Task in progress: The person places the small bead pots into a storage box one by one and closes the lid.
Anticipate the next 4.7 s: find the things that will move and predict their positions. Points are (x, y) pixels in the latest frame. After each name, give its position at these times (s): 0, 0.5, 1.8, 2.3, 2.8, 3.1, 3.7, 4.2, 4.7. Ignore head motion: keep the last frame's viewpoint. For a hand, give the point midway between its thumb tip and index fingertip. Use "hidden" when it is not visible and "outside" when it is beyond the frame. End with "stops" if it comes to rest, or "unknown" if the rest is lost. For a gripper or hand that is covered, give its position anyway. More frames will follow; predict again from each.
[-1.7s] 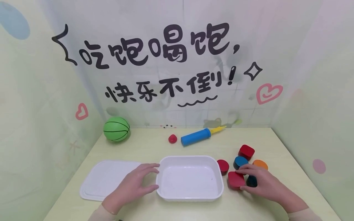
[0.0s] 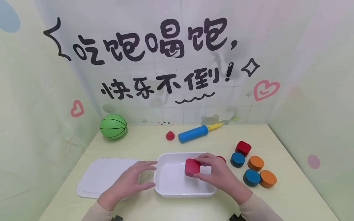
red square bead pot: (192, 168) (178, 168) (167, 170) stops
right hand: (195, 170) (180, 170) (167, 170) (177, 171) (196, 165) (212, 159) (221, 160) stops

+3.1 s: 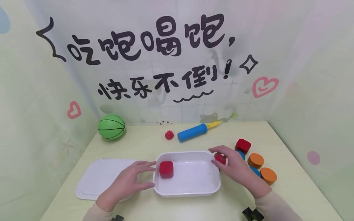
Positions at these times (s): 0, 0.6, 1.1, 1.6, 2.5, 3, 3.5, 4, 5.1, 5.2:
red round bead pot: (220, 160) (220, 160) (220, 160) (219, 160) (218, 151) (196, 167) (177, 180) (168, 184) stops
right hand: (211, 158) (221, 159) (220, 162) (220, 161) (219, 154) (195, 171) (175, 183) (166, 188) stops

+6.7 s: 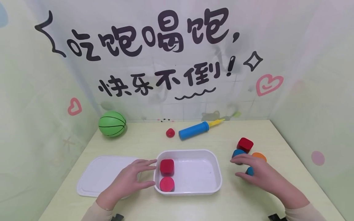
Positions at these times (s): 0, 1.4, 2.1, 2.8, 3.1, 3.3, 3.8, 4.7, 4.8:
blue round bead pot: (251, 172) (254, 175) (243, 170) (217, 167) (205, 170) (199, 172) (190, 177) (182, 184) (182, 184)
right hand: (235, 171) (257, 178) (246, 172) (220, 170) (208, 172) (202, 174) (192, 179) (181, 187) (181, 187)

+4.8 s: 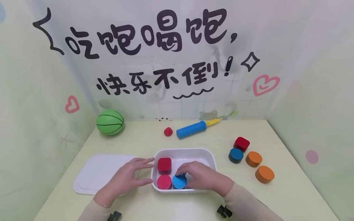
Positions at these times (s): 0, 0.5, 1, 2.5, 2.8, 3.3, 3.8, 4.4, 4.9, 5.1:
blue round bead pot: (236, 155) (236, 155) (236, 155) (236, 156) (232, 155) (221, 152) (197, 157) (182, 162) (180, 164) (180, 165)
right hand: (178, 184) (181, 182) (202, 166) (236, 157) (233, 156) (222, 154) (197, 159) (182, 166) (180, 168) (180, 168)

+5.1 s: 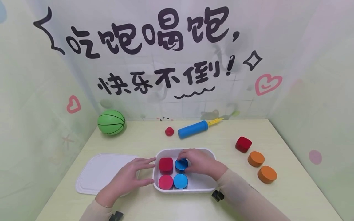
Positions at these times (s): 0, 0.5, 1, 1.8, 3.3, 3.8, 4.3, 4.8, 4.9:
orange round bead pot: (267, 174) (267, 174) (267, 174) hidden (267, 175) (249, 172) (230, 165) (206, 171) (203, 172)
right hand: (181, 168) (187, 170) (204, 166) (238, 164) (267, 177) (249, 174) (231, 168) (206, 174) (202, 176)

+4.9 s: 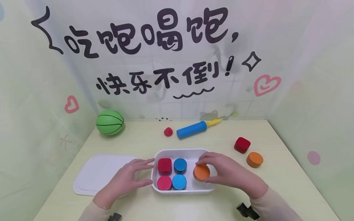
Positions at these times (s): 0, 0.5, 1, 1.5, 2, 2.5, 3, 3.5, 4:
orange round bead pot: (201, 173) (195, 179) stops
right hand: (201, 176) (194, 183) (194, 185) (199, 178) (215, 164) (232, 155) (245, 154) (253, 158) (255, 161)

